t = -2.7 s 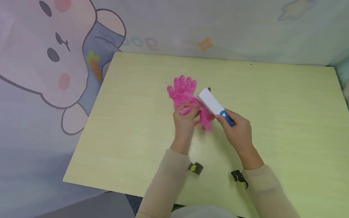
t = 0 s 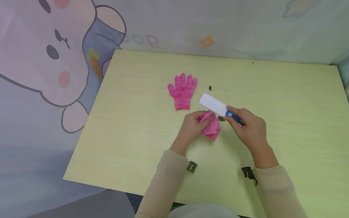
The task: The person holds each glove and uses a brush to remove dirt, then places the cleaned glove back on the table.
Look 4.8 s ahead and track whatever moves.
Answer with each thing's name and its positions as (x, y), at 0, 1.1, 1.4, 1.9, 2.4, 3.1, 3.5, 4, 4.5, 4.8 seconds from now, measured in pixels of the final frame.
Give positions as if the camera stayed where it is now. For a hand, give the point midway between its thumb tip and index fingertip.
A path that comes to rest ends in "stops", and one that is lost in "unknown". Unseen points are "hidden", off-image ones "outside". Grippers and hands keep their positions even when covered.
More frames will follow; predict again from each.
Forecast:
pink knit glove: (211, 127) (211, 126) (209, 122) (209, 123) (212, 122) (211, 123) (215, 125) (216, 128) (220, 127) (217, 125)
white brush with blue handle: (220, 109) (217, 108) (223, 105) (222, 104) (231, 103) (242, 102) (240, 103) (230, 105) (241, 103) (243, 102)
brown leaf scrap: hidden hidden (212, 110) (211, 113) (212, 109) (209, 113) (209, 115) (215, 118) (220, 117) (216, 115)
left hand: (208, 117) (209, 116) (207, 114) (205, 112) (209, 113) (206, 112) (205, 113) (209, 116) (211, 114) (205, 110)
right hand: (222, 113) (221, 112) (222, 110) (223, 109) (216, 114) (221, 110) (220, 115) (217, 119) (221, 117) (223, 117)

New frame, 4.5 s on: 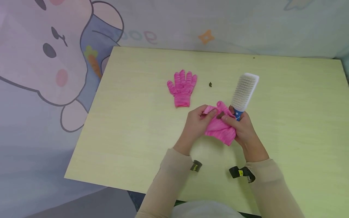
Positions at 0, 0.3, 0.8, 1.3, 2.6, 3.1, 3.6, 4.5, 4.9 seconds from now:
pink knit glove: (220, 125) (217, 123) (215, 123) (210, 115) (203, 112) (210, 114) stops
white brush with blue handle: (242, 101) (244, 99) (233, 98) (225, 99) (230, 93) (225, 95) (217, 98) (222, 99) (218, 100)
brown leaf scrap: (220, 115) (216, 113) (214, 113) (204, 105) (206, 103) (211, 104) (210, 103) (212, 103) hidden
left hand: (211, 112) (205, 108) (203, 111) (195, 106) (199, 107) (203, 107) stops
right hand: (222, 114) (223, 115) (220, 108) (225, 107) (222, 105) (221, 106) (217, 107) stops

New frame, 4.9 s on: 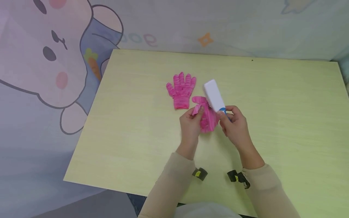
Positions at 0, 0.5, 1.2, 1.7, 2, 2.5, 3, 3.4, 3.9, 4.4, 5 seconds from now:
pink knit glove: (207, 116) (207, 117) (211, 128) (218, 115) (219, 113) (211, 109) (210, 108) (202, 107) (201, 107) (195, 103) (196, 104)
white brush with blue handle: (217, 101) (216, 103) (232, 103) (251, 98) (247, 99) (246, 101) (255, 99) (266, 100) (253, 97) (219, 103) (225, 101)
brown leaf scrap: hidden hidden (213, 118) (224, 105) (222, 104) (221, 103) (220, 110) (214, 109) (213, 108) hidden hidden
left hand: (201, 107) (201, 107) (208, 112) (197, 108) (210, 113) (207, 113) (203, 109) (199, 104) (197, 104) (200, 105) (197, 105)
right hand: (217, 110) (218, 112) (216, 119) (225, 111) (223, 110) (225, 108) (227, 108) (233, 107) (231, 107) (219, 111) (225, 109)

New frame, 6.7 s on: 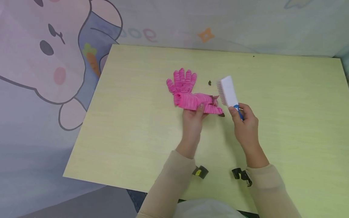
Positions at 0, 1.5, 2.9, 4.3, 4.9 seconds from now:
pink knit glove: (197, 103) (196, 103) (206, 103) (207, 106) (212, 110)
white brush with blue handle: (230, 98) (221, 104) (240, 99) (229, 101) (237, 97)
brown leaf scrap: (214, 99) hidden (218, 103) (217, 107) (223, 108)
left hand: (197, 101) (200, 101) (209, 104) (207, 107) (208, 109)
right hand: (225, 108) (223, 109) (218, 110) (216, 112) (224, 109)

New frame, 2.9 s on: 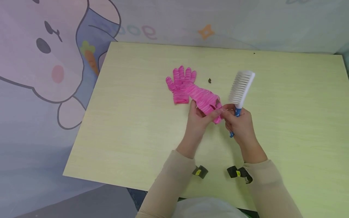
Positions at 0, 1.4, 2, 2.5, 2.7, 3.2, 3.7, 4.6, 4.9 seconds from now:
pink knit glove: (206, 101) (207, 104) (212, 108) (204, 107) (203, 107) (208, 110) stops
white brush with blue handle: (240, 97) (229, 99) (237, 96) (233, 96) (230, 96) (219, 97) stops
brown leaf scrap: (218, 102) (217, 105) (223, 106) (226, 106) (217, 126) (222, 144) stops
left hand: (209, 103) (207, 105) (208, 108) (199, 106) (199, 105) (203, 107) stops

